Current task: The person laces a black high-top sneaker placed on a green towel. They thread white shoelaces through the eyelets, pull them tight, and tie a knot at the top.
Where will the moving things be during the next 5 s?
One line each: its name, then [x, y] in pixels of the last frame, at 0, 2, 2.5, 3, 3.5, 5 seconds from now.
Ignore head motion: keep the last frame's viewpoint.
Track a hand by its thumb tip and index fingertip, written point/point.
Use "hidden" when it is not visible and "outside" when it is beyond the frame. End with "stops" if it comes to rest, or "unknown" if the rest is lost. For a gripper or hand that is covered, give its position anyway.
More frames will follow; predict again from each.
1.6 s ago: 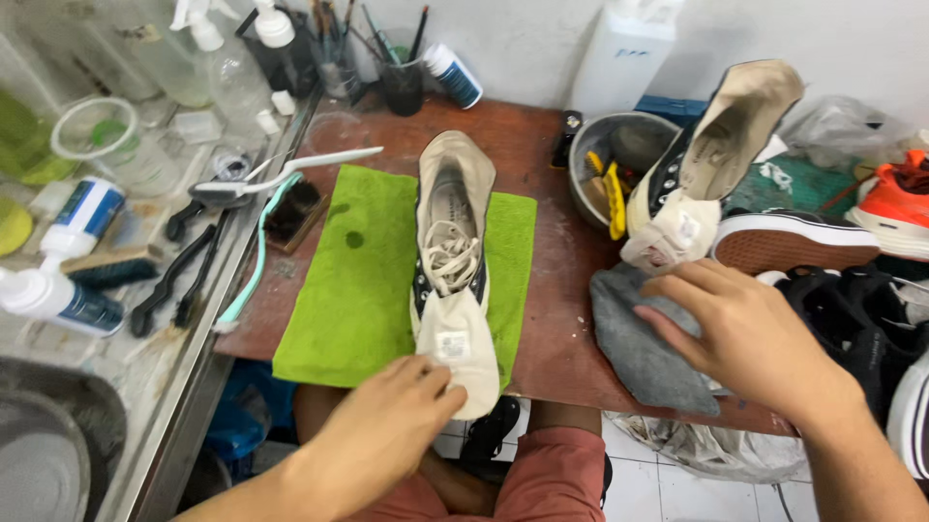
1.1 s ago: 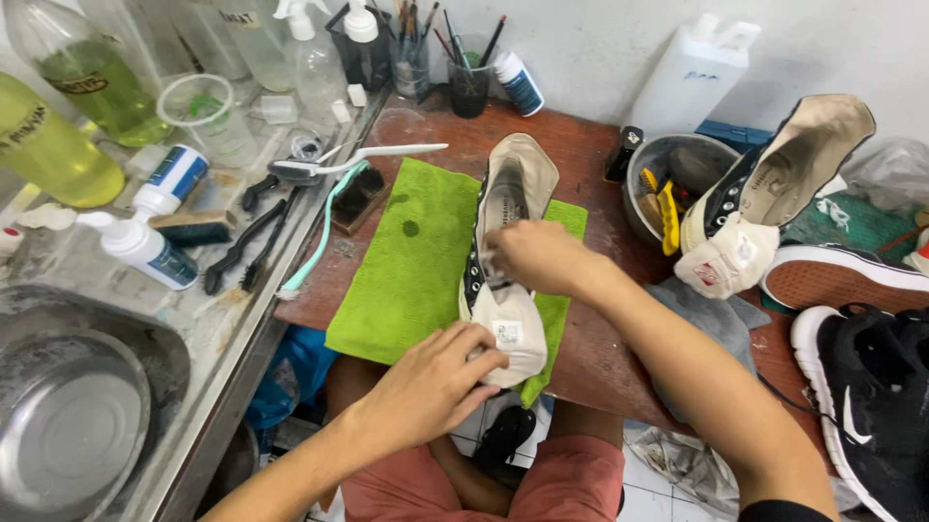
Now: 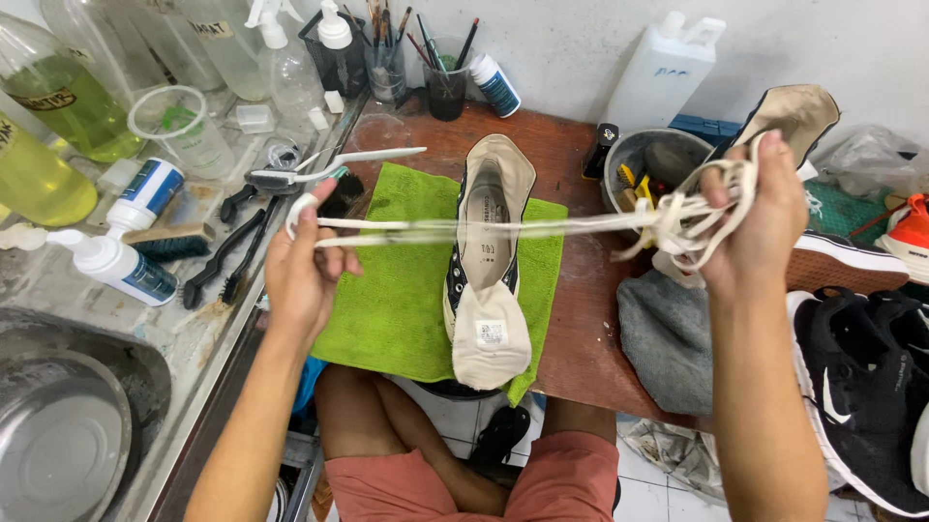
black high-top sneaker: [488, 264] [488, 264] [475, 259] [479, 256] [478, 252] [459, 245]
white shoelace: [493, 228] [372, 353] [622, 479] [581, 386] [517, 241] [520, 335]
white shoelace: [690, 220] [730, 180] stops
wooden brush with dark bristles: [341, 194] [341, 194] [341, 194] [341, 194] [341, 194] [493, 235]
left hand: [315, 211]/[333, 180] [498, 385]/[540, 350] [444, 354]/[485, 331] [480, 202]/[473, 189] [494, 177]/[496, 172] [459, 279]/[437, 216]
right hand: [768, 133]/[756, 153] [473, 478]/[494, 461] [742, 477]/[723, 490] unknown

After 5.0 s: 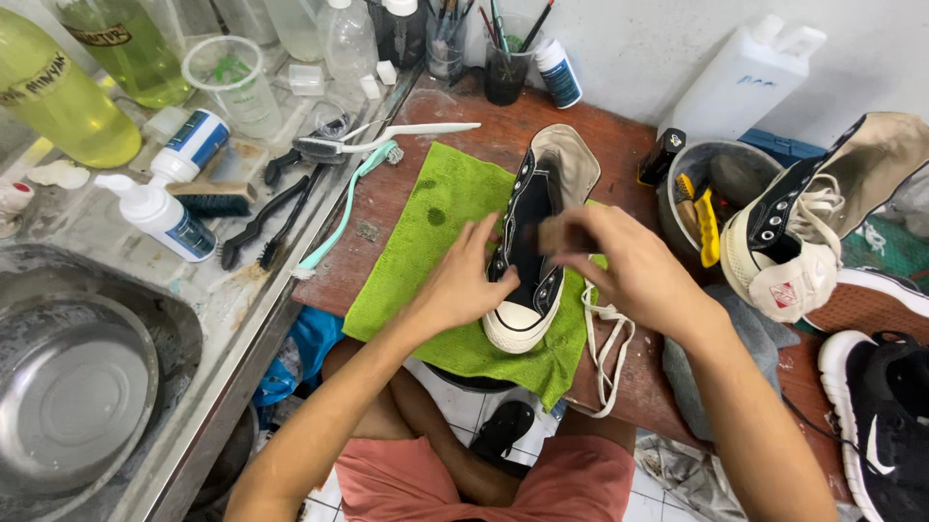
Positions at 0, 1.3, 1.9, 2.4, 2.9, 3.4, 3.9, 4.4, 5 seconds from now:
black high-top sneaker: [533, 246] [547, 243] [547, 243] [545, 255] [545, 243] [545, 243] [551, 236] stops
white shoelace: [605, 348] [605, 348] [605, 348] [605, 348] [605, 348] [623, 307] [625, 323] [623, 319] [611, 328]
wooden brush with dark bristles: [552, 236] [546, 308] [505, 284] [445, 244] [414, 214] [385, 209] stops
left hand: [517, 279]/[500, 210] [491, 270]/[497, 244] [508, 307]/[496, 255] [452, 268]/[454, 218] [417, 236]/[405, 195] [514, 251]/[528, 229] [568, 290]/[568, 283] [557, 281]/[555, 273] [540, 286]/[540, 282]
right hand: [558, 259]/[561, 211] [542, 333]/[525, 300] [531, 300]/[540, 253] [568, 232]/[594, 200] [584, 248]/[599, 238] [620, 237]/[617, 223] [599, 291]/[598, 279] [577, 296]/[575, 287] [556, 292]/[552, 268]

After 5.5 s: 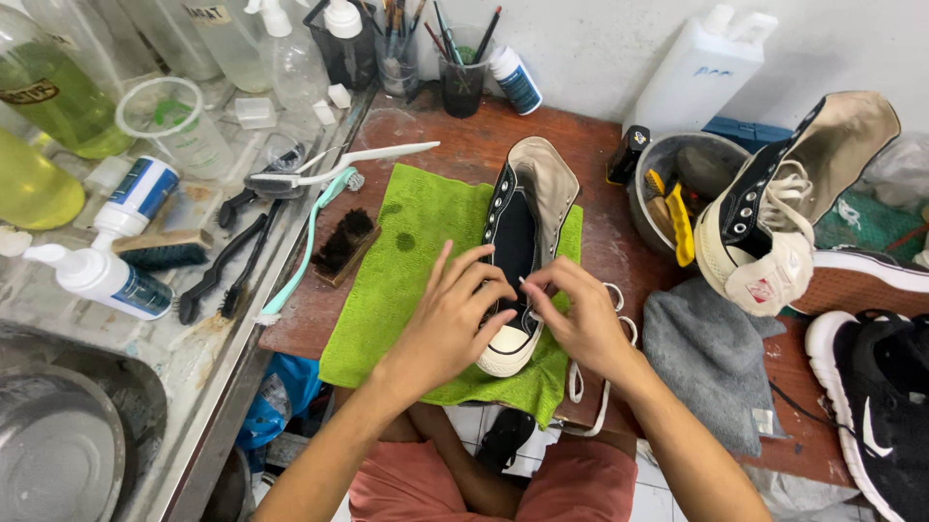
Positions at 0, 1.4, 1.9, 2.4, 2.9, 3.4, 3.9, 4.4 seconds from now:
white shoelace: [581, 377] [600, 351] [550, 339] [518, 335] [594, 312] [603, 311] [610, 310] [610, 311]
left hand: [514, 313]/[513, 295] [581, 454]/[588, 464] [404, 310]/[418, 333] [457, 308]/[471, 286] [470, 309]/[480, 295] [486, 310]/[492, 288] [497, 310]/[495, 287] [491, 306]/[495, 283]
right hand: [527, 286]/[524, 285] [573, 364]/[544, 333] [588, 334]/[606, 362] [511, 313]/[504, 305] [497, 312]/[490, 299] stops

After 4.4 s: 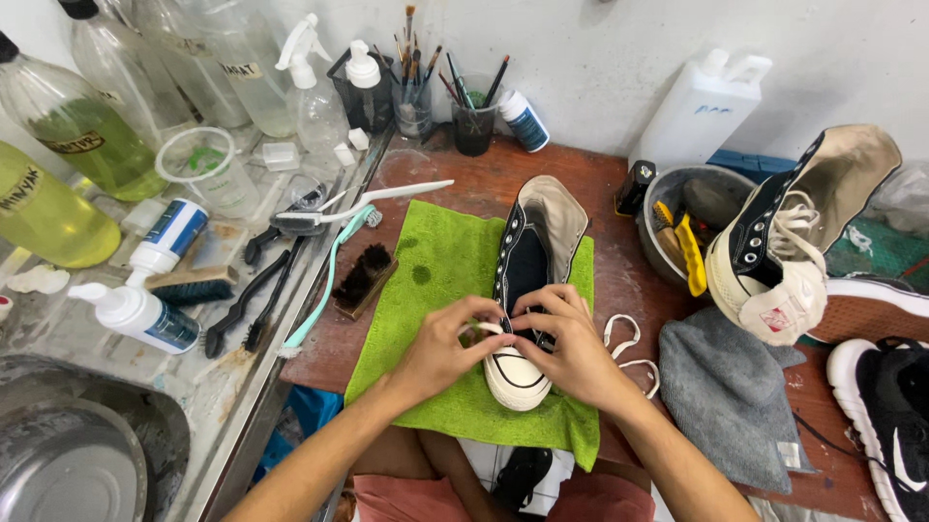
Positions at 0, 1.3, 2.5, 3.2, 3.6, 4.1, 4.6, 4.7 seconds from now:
black high-top sneaker: [528, 287] [532, 288] [532, 288] [532, 288] [532, 288] [531, 275] [540, 233] [521, 216]
white shoelace: [626, 345] [627, 334] [635, 351] [638, 358] [638, 354] [561, 332] [572, 336] [579, 354]
left hand: [508, 340]/[510, 318] [523, 293]/[526, 291] [540, 315]/[541, 300] [529, 328]/[536, 307] [519, 326]/[533, 307] [498, 286]/[486, 265] [490, 258]/[508, 233] [478, 230]/[480, 193]
right hand: [512, 341]/[507, 333] [530, 343]/[538, 341] [537, 315]/[531, 312] [540, 309]/[536, 307] [541, 310]/[538, 306] [563, 284]/[555, 289] [609, 309]/[599, 317] [588, 315]/[578, 324]

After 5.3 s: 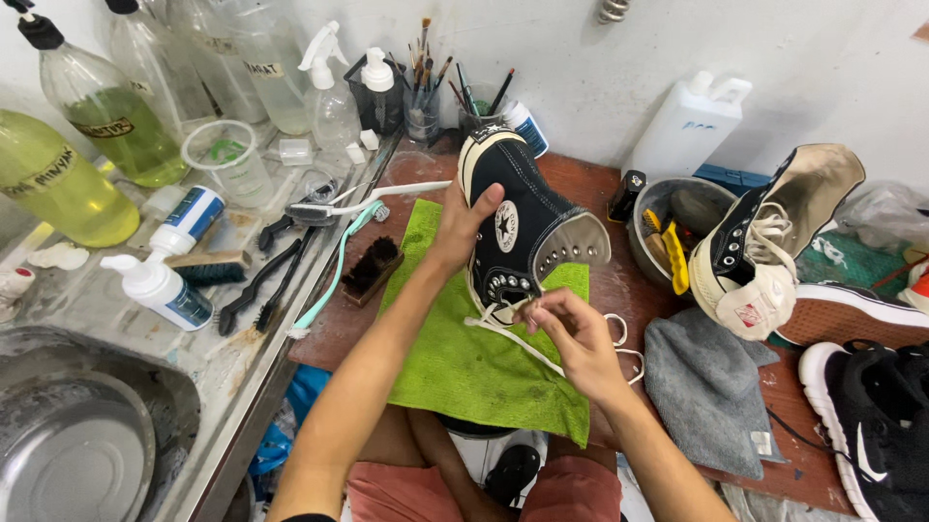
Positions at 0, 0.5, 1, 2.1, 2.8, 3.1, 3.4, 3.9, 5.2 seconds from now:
black high-top sneaker: [523, 232] [541, 209] [513, 188] [535, 232] [540, 229] [547, 234] [565, 245] [551, 253] [522, 282]
white shoelace: [549, 355] [644, 364] [591, 307] [518, 353] [597, 341] [572, 324] [578, 362] [641, 362] [530, 293]
left hand: [497, 189]/[497, 161] [522, 180]/[521, 134] [462, 158]/[464, 111] [523, 201]/[522, 167] [525, 197]/[527, 169] [539, 203]/[540, 164] [565, 221]/[558, 172] [543, 179]/[549, 169] [507, 336]/[515, 333]
right hand: [534, 314]/[525, 314] [813, 446]/[807, 454] [629, 325]/[621, 311] [510, 311]/[529, 335] [650, 369]/[635, 380] [540, 327]/[561, 327] [591, 373]/[585, 402] [685, 373]/[683, 401] [539, 296]/[535, 266]

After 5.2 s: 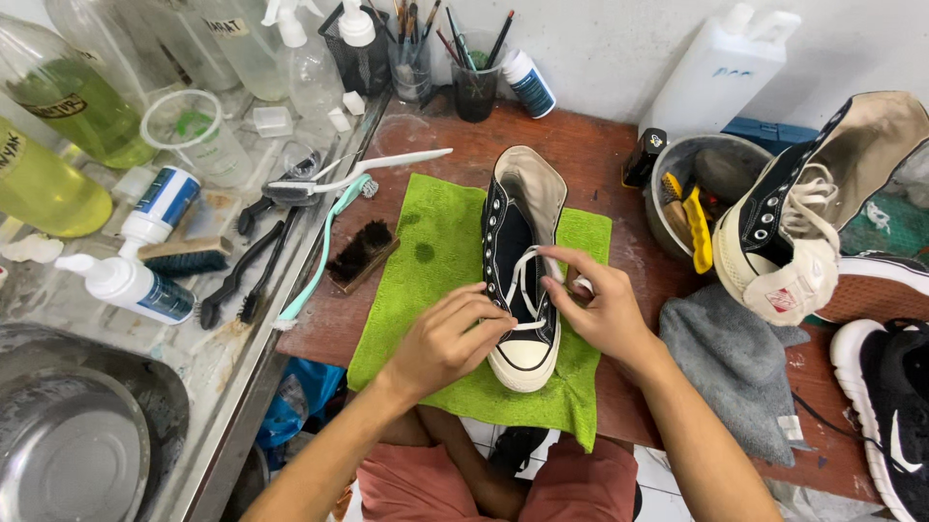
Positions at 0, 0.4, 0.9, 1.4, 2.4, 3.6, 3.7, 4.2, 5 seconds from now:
left hand: [504, 331]/[512, 328] [501, 334]/[504, 325] [508, 331]/[508, 321] [503, 330]/[507, 322] [505, 329]/[506, 318] [525, 275]/[526, 262] [531, 281]/[526, 260] [509, 324]/[505, 316] [506, 336]/[495, 327]
right hand: [540, 285]/[535, 253] [553, 275]/[548, 253] [525, 324]/[525, 318] [544, 288]/[545, 262] [552, 325]/[550, 316] [543, 328]/[537, 317] [540, 328]/[534, 316] [538, 328]/[532, 316] [548, 285]/[547, 258]

